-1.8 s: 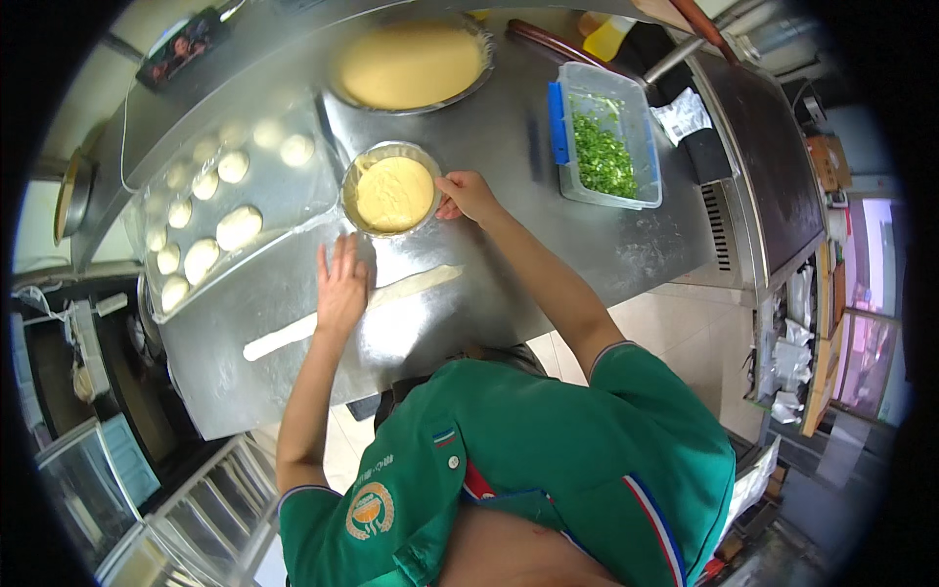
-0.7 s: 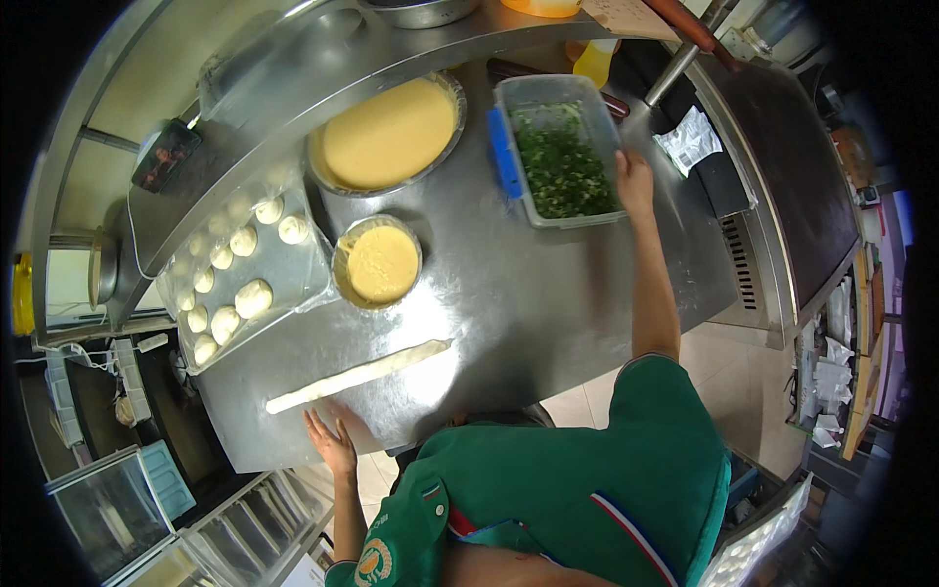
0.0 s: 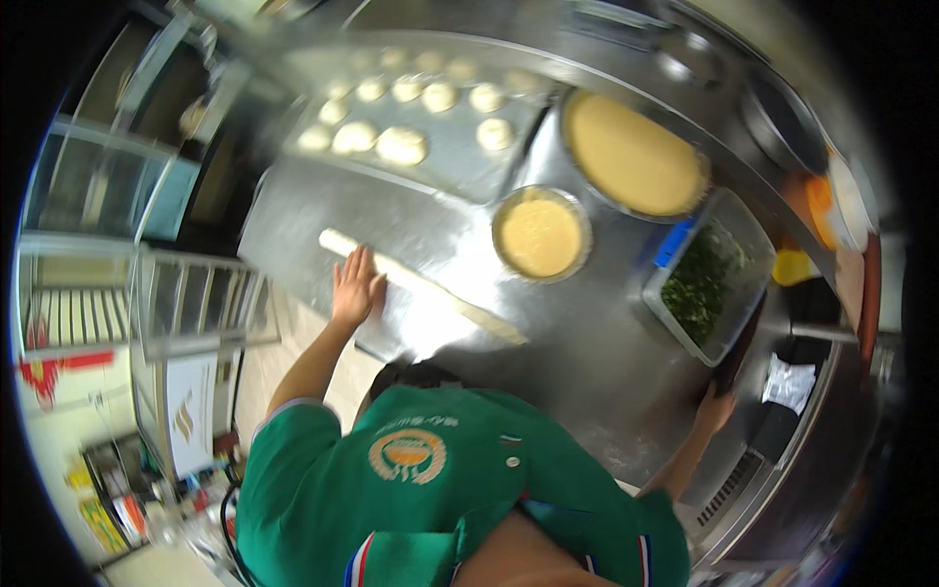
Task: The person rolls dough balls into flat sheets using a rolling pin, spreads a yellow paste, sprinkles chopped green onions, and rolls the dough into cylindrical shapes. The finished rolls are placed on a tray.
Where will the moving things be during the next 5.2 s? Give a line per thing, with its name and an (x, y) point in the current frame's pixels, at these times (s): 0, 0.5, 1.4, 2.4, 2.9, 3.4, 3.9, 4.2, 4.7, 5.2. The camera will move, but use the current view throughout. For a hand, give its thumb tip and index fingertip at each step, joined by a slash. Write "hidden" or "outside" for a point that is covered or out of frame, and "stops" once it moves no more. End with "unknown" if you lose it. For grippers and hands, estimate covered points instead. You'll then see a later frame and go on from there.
dark wooden rolling pin: (742, 346) (637, 461) (368, 299) (392, 237) (378, 243) (361, 285) (466, 301) (469, 300) (502, 266) (466, 307)
left hand: (381, 278)/(365, 250) (348, 244)/(344, 234) (345, 299)/(355, 276) (382, 197)/(394, 183) (369, 221)/(377, 189) (339, 290)/(343, 261) (433, 291)/(445, 266) (445, 276)/(456, 252) (473, 264)/(491, 243) (449, 292)/(452, 246)
right hand: (712, 382)/(727, 383) (621, 468)/(647, 469) (424, 344)/(426, 313) (434, 233)/(462, 215) (400, 246)/(420, 219) (380, 303)/(393, 271) (495, 322)/(523, 299) (496, 314)/(525, 291) (526, 297)/(545, 278) (505, 322)/(547, 300)

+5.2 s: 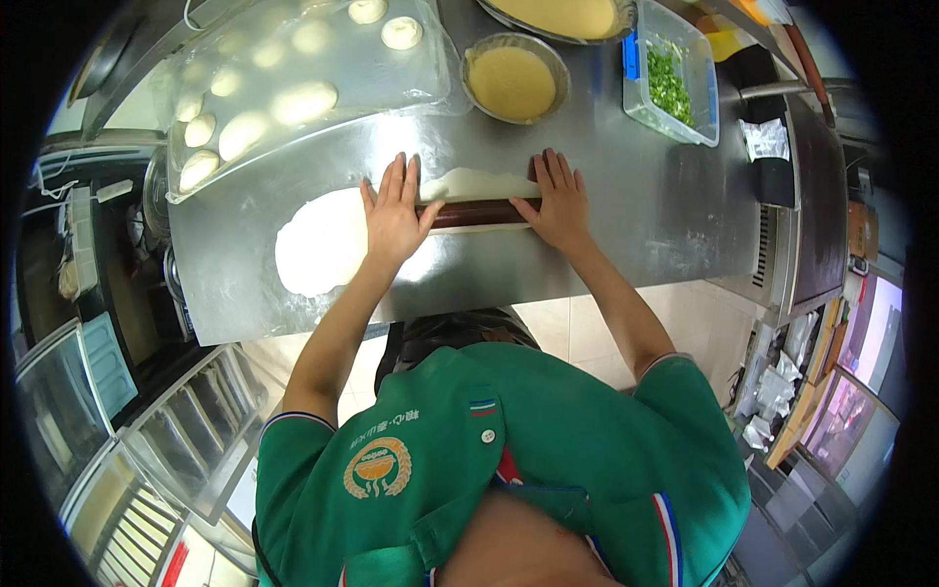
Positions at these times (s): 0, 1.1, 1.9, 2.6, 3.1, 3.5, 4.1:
dark wooden rolling pin: (472, 213) (403, 243) (352, 231) (487, 222) (480, 249) (463, 277) (472, 146)
left hand: (441, 211)/(415, 166) (352, 229)/(328, 191) (310, 189)/(284, 154) (451, 208)/(430, 167) (429, 262)/(418, 215) (409, 288)/(415, 254) (445, 172)/(453, 138)
right hand: (513, 204)/(539, 161) (438, 255)/(427, 223) (344, 244)/(337, 222) (526, 171)/(559, 133) (517, 258)/(514, 225) (487, 281)/(476, 249) (556, 191)/(571, 171)

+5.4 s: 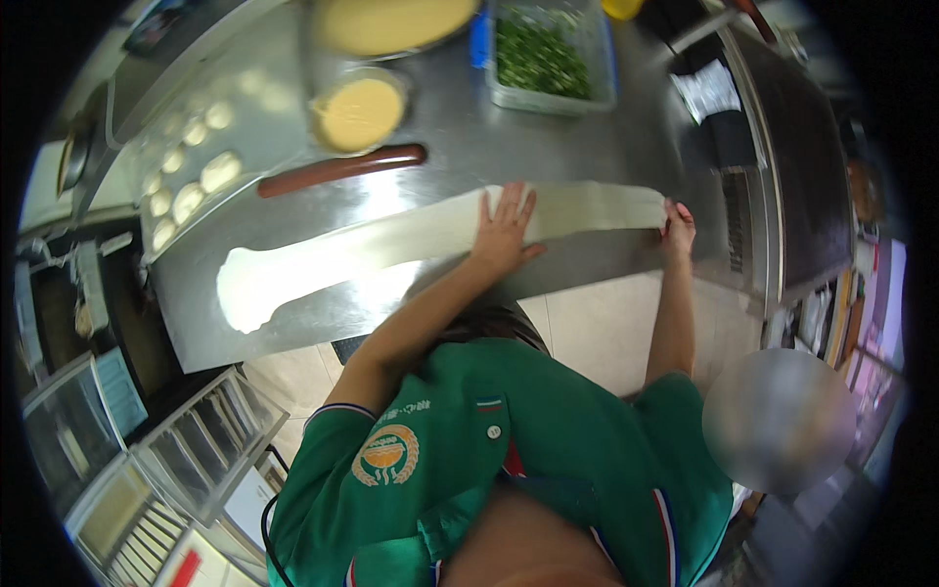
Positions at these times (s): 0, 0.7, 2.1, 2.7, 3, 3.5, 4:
long strip of dough: (440, 230) (382, 249) (354, 258) stops
left hand: (542, 248)/(531, 194) (276, 252)/(242, 233) (341, 149)/(338, 155) (348, 152)/(345, 159) (349, 148)/(347, 155) (347, 149)/(346, 158) (333, 138)/(338, 152)
right hand: (668, 202)/(675, 202) (598, 190)/(624, 175) (369, 132)/(365, 132) (373, 126)/(376, 122) (358, 115)/(366, 115) (354, 120)/(377, 128) (366, 116)/(387, 115)

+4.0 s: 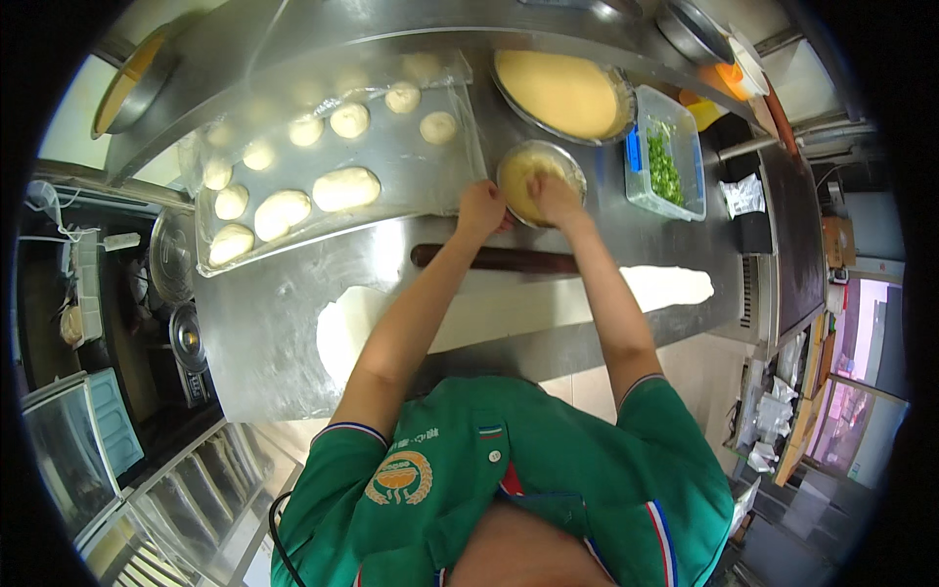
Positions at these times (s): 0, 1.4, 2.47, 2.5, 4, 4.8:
left hand: (503, 190)/(504, 204) (524, 203)/(533, 220) (511, 211)/(520, 222) (511, 212)/(521, 222) (519, 216)/(525, 236) (512, 211)/(517, 222)
right hand: (529, 177)/(537, 180) (516, 182)/(531, 189) (531, 195)/(522, 188) (537, 188)/(526, 180) (523, 170)/(518, 181) (521, 211)/(513, 206)

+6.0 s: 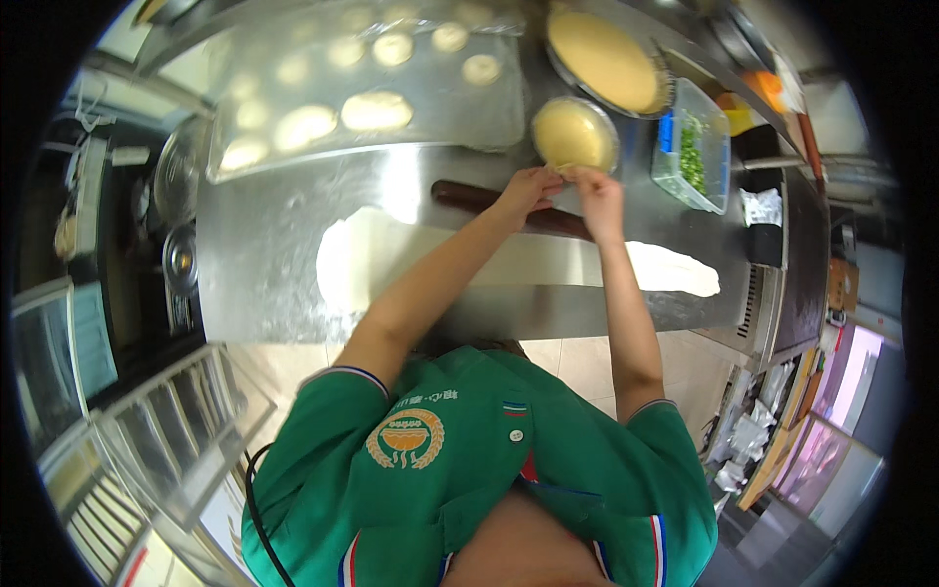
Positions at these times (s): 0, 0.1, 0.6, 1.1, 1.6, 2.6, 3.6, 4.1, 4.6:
left hand: (548, 169)/(551, 173) (508, 189)/(499, 167) (320, 255)/(309, 225) (379, 256)/(356, 221) (387, 264)/(366, 227) (466, 264)/(459, 222) (381, 274)/(368, 226) (391, 276)/(371, 233) (395, 271)/(381, 228)
right hand: (574, 173)/(566, 173) (579, 176)/(562, 172) (357, 321)/(342, 278) (437, 311)/(432, 279) (574, 268)/(586, 244) (649, 277)/(674, 263) (570, 193)/(574, 177) (422, 309)/(420, 272) (564, 213)/(572, 192)

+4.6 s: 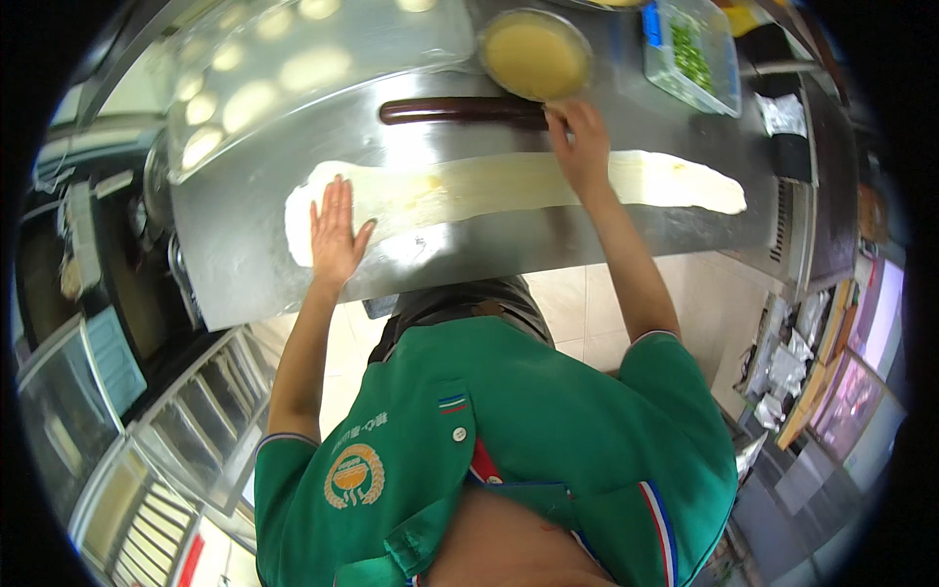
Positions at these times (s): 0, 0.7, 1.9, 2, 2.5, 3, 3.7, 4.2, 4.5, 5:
handful of chopped green onions: hidden hidden hidden hidden (680, 40) (523, 134) (655, 167) (681, 175) stops
left hand: (371, 221)/(345, 181) (542, 223)/(534, 166) (419, 227)/(403, 200) (428, 234)/(412, 208) (332, 215)/(291, 197) (361, 218)/(316, 178) (500, 218)/(515, 146) (603, 171)/(625, 116) (607, 151)/(626, 116) (692, 197)/(710, 161)
right hand: (543, 125)/(548, 101) (632, 196)/(648, 162) (676, 149)/(696, 133) (685, 84)/(701, 68) (670, 52)/(671, 35) (528, 140)/(521, 121) (636, 169)/(649, 156) (713, 187)/(722, 181) (625, 177)/(628, 170) (727, 195)/(730, 196)

